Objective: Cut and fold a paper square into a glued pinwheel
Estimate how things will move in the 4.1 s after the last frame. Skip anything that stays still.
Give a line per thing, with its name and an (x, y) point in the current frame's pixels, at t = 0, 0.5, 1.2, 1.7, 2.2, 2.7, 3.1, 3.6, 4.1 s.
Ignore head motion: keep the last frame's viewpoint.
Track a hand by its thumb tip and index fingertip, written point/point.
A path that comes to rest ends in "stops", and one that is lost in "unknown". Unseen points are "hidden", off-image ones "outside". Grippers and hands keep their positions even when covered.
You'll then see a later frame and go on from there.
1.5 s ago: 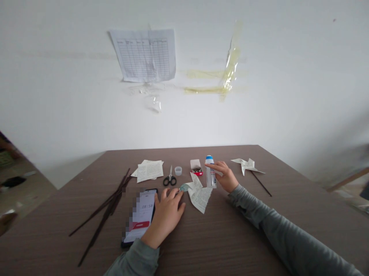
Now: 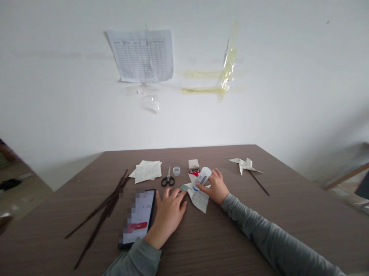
white glue bottle with blue top: (202, 178) (200, 179) (200, 179) (201, 180) (201, 179) (208, 177) (209, 176) (212, 169) (210, 172)
right hand: (195, 185)/(199, 186) (192, 186)/(199, 187) (195, 187)/(199, 188) (195, 187)/(199, 188) (195, 188)/(200, 188) (200, 181)/(199, 172) (210, 178)/(203, 168) (213, 175)/(208, 164) (210, 175)/(215, 175)

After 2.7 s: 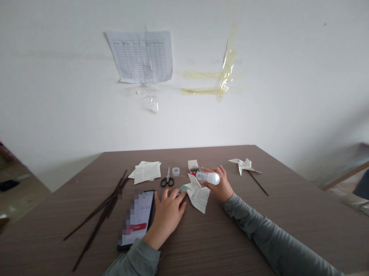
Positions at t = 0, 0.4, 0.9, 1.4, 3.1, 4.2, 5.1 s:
white glue bottle with blue top: (208, 177) (208, 176) (211, 169) (209, 173) hidden (185, 164) (185, 164)
left hand: (180, 202)/(188, 194) (179, 202)/(187, 195) (179, 203)/(187, 194) (179, 203)/(187, 195) (176, 202)/(182, 197) (177, 201)/(180, 197) (182, 203)/(182, 195)
right hand: (200, 181)/(199, 172) (209, 178)/(202, 168) (213, 176)/(207, 165) (209, 175)/(214, 176) unknown

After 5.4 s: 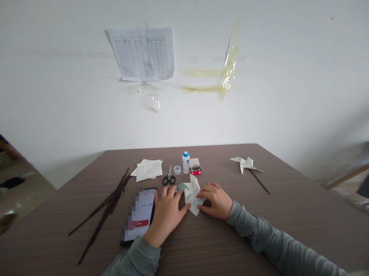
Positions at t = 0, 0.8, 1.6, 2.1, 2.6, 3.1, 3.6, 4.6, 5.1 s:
left hand: (183, 202)/(184, 192) (183, 204)/(184, 193) (184, 204)/(191, 189) (187, 200)/(193, 191) (187, 200)/(194, 193) (187, 201)/(194, 193) (187, 201)/(193, 192) (188, 201)/(193, 190) (186, 203)/(191, 188)
right hand: (198, 206)/(195, 201) (200, 198)/(196, 202) (201, 193)/(197, 197) (201, 193)/(196, 196) (200, 192)/(196, 196) (200, 197)/(195, 195) stops

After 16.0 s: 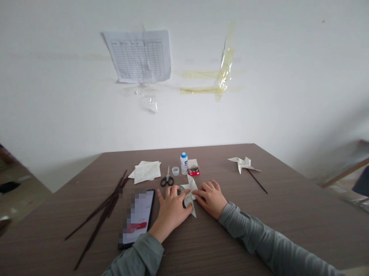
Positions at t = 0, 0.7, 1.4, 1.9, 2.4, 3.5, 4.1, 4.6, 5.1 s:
left hand: (186, 205)/(191, 192) (185, 205)/(189, 195) (185, 206)/(190, 195) (186, 206)/(190, 194) (185, 206)/(189, 193) (179, 206)/(184, 192) (178, 205)/(183, 192) stops
right hand: (197, 195)/(190, 194) (197, 194)/(190, 195) (196, 195)/(190, 195) (197, 194)/(192, 196) (197, 194)/(192, 196) (195, 169)/(192, 170) (193, 170)/(189, 172) (192, 169)/(190, 173) (196, 169)/(195, 171)

